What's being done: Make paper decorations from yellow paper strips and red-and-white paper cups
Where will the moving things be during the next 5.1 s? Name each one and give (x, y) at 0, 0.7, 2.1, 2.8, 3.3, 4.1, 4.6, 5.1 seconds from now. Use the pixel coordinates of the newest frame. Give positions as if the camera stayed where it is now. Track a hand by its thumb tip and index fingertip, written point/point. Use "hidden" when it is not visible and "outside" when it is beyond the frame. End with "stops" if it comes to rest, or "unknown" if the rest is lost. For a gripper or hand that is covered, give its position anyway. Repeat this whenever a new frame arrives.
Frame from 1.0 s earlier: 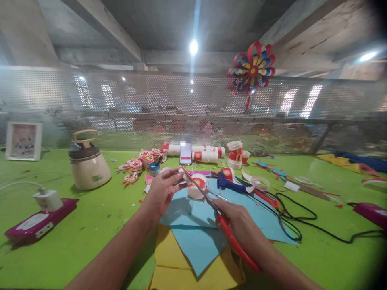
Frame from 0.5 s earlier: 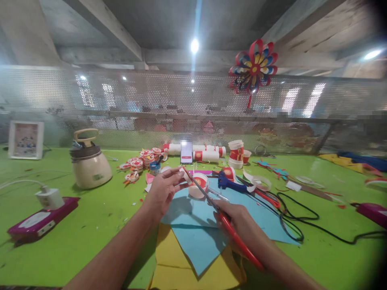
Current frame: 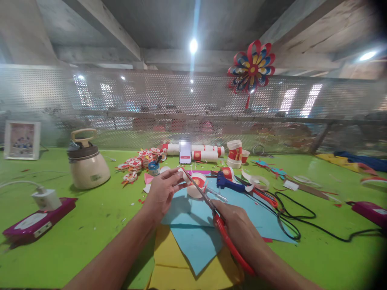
right hand: (218, 215)/(208, 215) (220, 215)/(207, 206) (222, 213)/(208, 204) (222, 214)/(208, 203) (223, 213)/(209, 201) (223, 215)/(211, 213) (223, 214)/(210, 208) (223, 215)/(207, 202)

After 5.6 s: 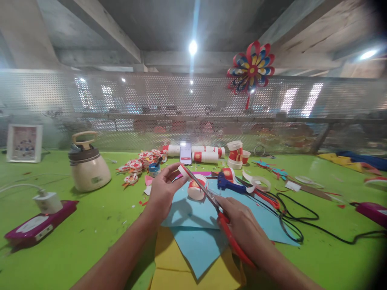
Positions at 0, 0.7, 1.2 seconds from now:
scissors with red and yellow handles: (219, 213) (229, 203) (235, 201)
round white paper cup base: (182, 171) (175, 177) (177, 191)
left hand: (189, 177)/(183, 165) (179, 174)/(179, 168) (179, 196)/(176, 181)
right hand: (224, 216)/(209, 201) (219, 199)/(220, 191) (238, 204)/(234, 193)

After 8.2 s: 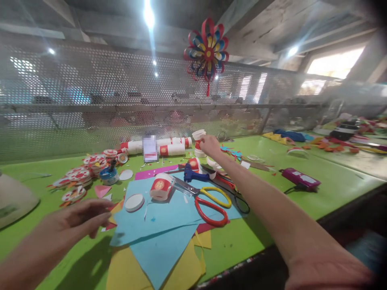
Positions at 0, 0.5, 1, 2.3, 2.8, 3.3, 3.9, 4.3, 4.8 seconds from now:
scissors with red and yellow handles: (200, 195) (200, 195) (200, 195) (200, 195) (198, 196) (206, 180) (163, 217) (157, 219) (155, 220)
red-and-white paper cup wall piece: (193, 165) (193, 165) (186, 148) (153, 181) (139, 175) (136, 167) (133, 163) (141, 165) (142, 167)
left hand: (109, 211)/(112, 206) (178, 217)/(176, 220) (178, 211)/(178, 208) unknown
right hand: (198, 147)/(200, 143) (191, 153)/(192, 150) (190, 147)/(189, 140) (176, 178)/(174, 176) (210, 210)/(196, 190) (204, 192)/(198, 178) (162, 216)/(161, 222) (139, 221)/(147, 207) (144, 212)/(147, 202)

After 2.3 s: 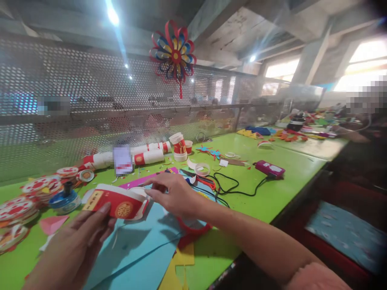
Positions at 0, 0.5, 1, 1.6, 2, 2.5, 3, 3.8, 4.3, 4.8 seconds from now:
scissors with red and yellow handles: (184, 217) (176, 207) (179, 190) (111, 261) (103, 265) (98, 269) (106, 263) (102, 268) (140, 239) (145, 239)
red-and-white paper cup wall piece: (116, 203) (97, 198) (89, 190) (80, 186) (96, 186) (94, 189) (84, 193) (85, 198) (87, 204) (114, 213)
right hand: (146, 193)/(144, 190) (192, 219)/(176, 199) (181, 202)/(174, 187) (118, 254)/(127, 255) (85, 269)/(107, 239) (91, 255)/(107, 233) (98, 252)/(114, 227) (102, 255)/(108, 247) (145, 231)/(145, 249) unknown

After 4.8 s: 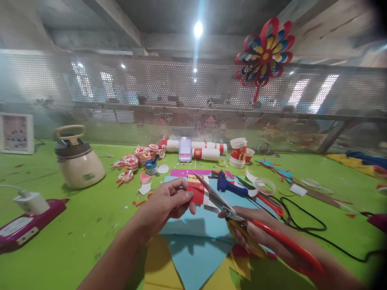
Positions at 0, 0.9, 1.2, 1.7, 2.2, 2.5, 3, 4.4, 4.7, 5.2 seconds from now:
scissors with red and yellow handles: (238, 223) (239, 228) (236, 228) (240, 229) (244, 205) (240, 209) (258, 215) stops
red-and-white paper cup wall piece: (196, 189) (198, 195) (197, 195) (197, 201) (195, 187) (193, 188) (194, 191) (209, 205) (208, 205) (210, 202)
left hand: (195, 192)/(192, 197) (195, 195)/(192, 203) (195, 194)/(194, 202) (196, 196)/(188, 203) (191, 190)/(185, 192) (188, 190)/(189, 191) (193, 192)/(195, 194) (214, 205)/(214, 207) (214, 206)/(214, 210) (212, 203)/(211, 208)

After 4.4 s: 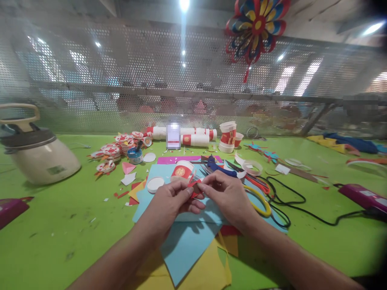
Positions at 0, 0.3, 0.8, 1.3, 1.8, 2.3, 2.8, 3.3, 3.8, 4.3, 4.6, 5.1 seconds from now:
left hand: (200, 189)/(201, 191) (200, 189)/(200, 193) (198, 187)/(198, 192) (196, 186)/(197, 193) (204, 190)/(197, 193) (201, 189)/(197, 196) (205, 192)/(199, 198) (201, 190)/(197, 195) (202, 190)/(196, 196) stops
right hand: (199, 185)/(201, 188) (198, 186)/(200, 189) (205, 177)/(208, 170) (199, 185)/(201, 171) (198, 188)/(197, 174) (197, 189)/(196, 175) (198, 188)/(195, 176) (199, 192)/(195, 175) (197, 189)/(195, 177) stops

